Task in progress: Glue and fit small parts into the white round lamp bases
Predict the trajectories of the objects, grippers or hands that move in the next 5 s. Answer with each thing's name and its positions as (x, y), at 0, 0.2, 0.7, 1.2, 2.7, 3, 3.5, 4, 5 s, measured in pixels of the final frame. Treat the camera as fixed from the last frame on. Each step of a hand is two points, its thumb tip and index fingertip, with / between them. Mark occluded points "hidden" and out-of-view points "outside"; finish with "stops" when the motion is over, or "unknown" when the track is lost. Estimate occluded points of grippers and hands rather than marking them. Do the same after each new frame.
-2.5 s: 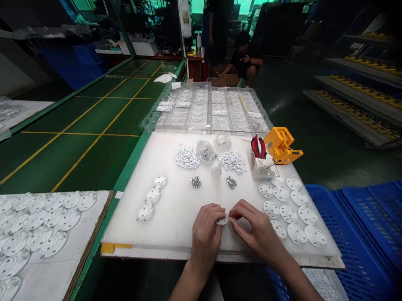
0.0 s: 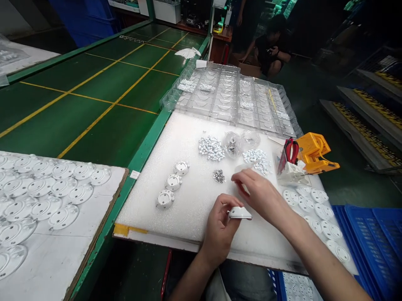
white round lamp base: (240, 213) (240, 212) (244, 212) (249, 215) (258, 210) (262, 211) (264, 216) (261, 216) (254, 218)
small white plastic part: (224, 177) (233, 185) (260, 209) (255, 210) hidden hidden hidden hidden hidden
left hand: (243, 210)/(239, 211) (242, 209)/(238, 210) (246, 209)/(241, 209) (250, 213)/(248, 211) (267, 227)/(259, 212) (262, 249)/(271, 258) (263, 260)/(275, 268) (269, 224)/(261, 206) (251, 218)/(257, 210)
right hand: (240, 183)/(230, 184) (240, 188)/(230, 190) (273, 206)/(268, 203) (258, 209)/(251, 209) (265, 202)/(254, 199) (269, 204)/(260, 200) (272, 207)/(260, 205) (271, 209)/(259, 204) (268, 219)/(263, 218)

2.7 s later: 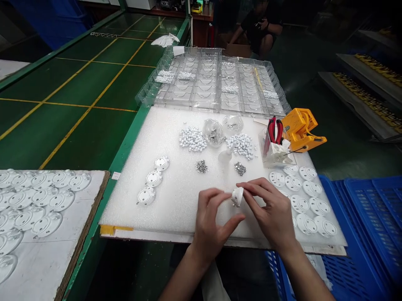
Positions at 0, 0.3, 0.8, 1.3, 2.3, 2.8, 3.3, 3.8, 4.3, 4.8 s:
white round lamp base: (237, 196) (242, 197) (242, 202) (238, 202) (231, 205) (236, 210) (237, 208) stops
left hand: (242, 213)/(234, 199) (234, 235)/(241, 243) (231, 246)/(244, 252) (246, 210)/(238, 192) (231, 205)/(235, 197) (237, 210)/(238, 198) (237, 210)/(240, 202) (237, 210)/(240, 204) (234, 208)/(243, 204) (244, 215)/(241, 201)
right hand: (244, 188)/(233, 186) (248, 189)/(240, 186) (249, 192)/(238, 191) (248, 194)/(236, 191) (243, 205)/(239, 204) (240, 205)/(233, 204) (242, 205)/(240, 207) (245, 206)/(241, 208) (241, 209)/(242, 201) (249, 203)/(239, 204)

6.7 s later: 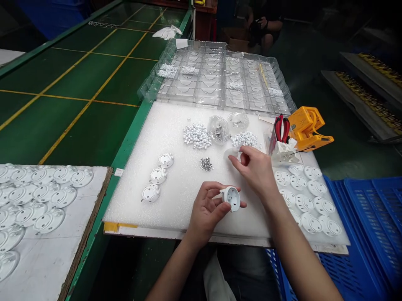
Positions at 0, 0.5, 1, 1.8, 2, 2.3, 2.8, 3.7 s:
translucent glue bottle: (232, 157) (280, 160) (281, 183) (275, 186) stops
left hand: (232, 201)/(224, 191) (228, 197)/(228, 198) (230, 191)/(228, 193) stops
right hand: (231, 156)/(238, 162) (287, 161)/(274, 166) (276, 175)/(276, 194) (267, 173)/(273, 197) stops

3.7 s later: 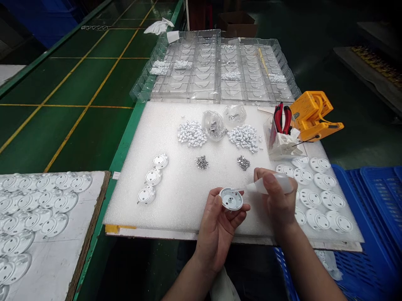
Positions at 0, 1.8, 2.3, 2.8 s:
translucent glue bottle: (272, 184) (224, 173) stops

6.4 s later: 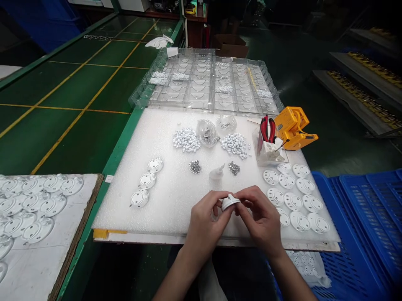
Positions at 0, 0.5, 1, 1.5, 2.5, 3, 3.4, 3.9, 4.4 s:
white round lamp base: (230, 201) (220, 194) (221, 197) (224, 202) (226, 203) (231, 202) (233, 203) (233, 206) (235, 207)
small white plastic part: hidden hidden (229, 152) (241, 173) hidden hidden hidden hidden hidden
left hand: (234, 204)/(235, 198) (222, 195)/(222, 192) (221, 198)/(225, 195) (226, 200)/(230, 200) (225, 205)/(235, 201) (237, 209)/(238, 194) (238, 212)/(238, 195) (238, 213)/(238, 200) (240, 221)/(241, 200)
right hand: (238, 201)/(232, 198) (237, 155)/(234, 154) (233, 155)/(229, 156) (235, 174)/(237, 174) (228, 207)/(234, 201) (241, 198)/(235, 199) (243, 201)/(236, 201) (243, 201)/(236, 203) (240, 202)/(241, 204)

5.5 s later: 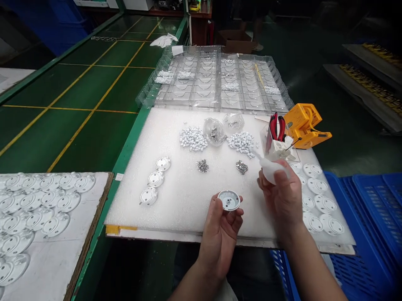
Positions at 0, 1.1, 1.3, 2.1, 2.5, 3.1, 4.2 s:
translucent glue bottle: (272, 171) (276, 190) (275, 190) (275, 191) (276, 191) (276, 191) (226, 168)
left hand: (221, 196)/(225, 197) (227, 194)/(231, 199) (228, 194)/(231, 198) (229, 194)/(231, 198) (229, 194)/(231, 199) (229, 194)/(232, 199) (227, 197)/(229, 198)
right hand: (272, 167)/(270, 171) (266, 179)/(274, 200) (264, 179)/(272, 200) (265, 180)/(272, 201) (265, 180)/(273, 201) (266, 180)/(273, 201) (289, 145)/(311, 131)

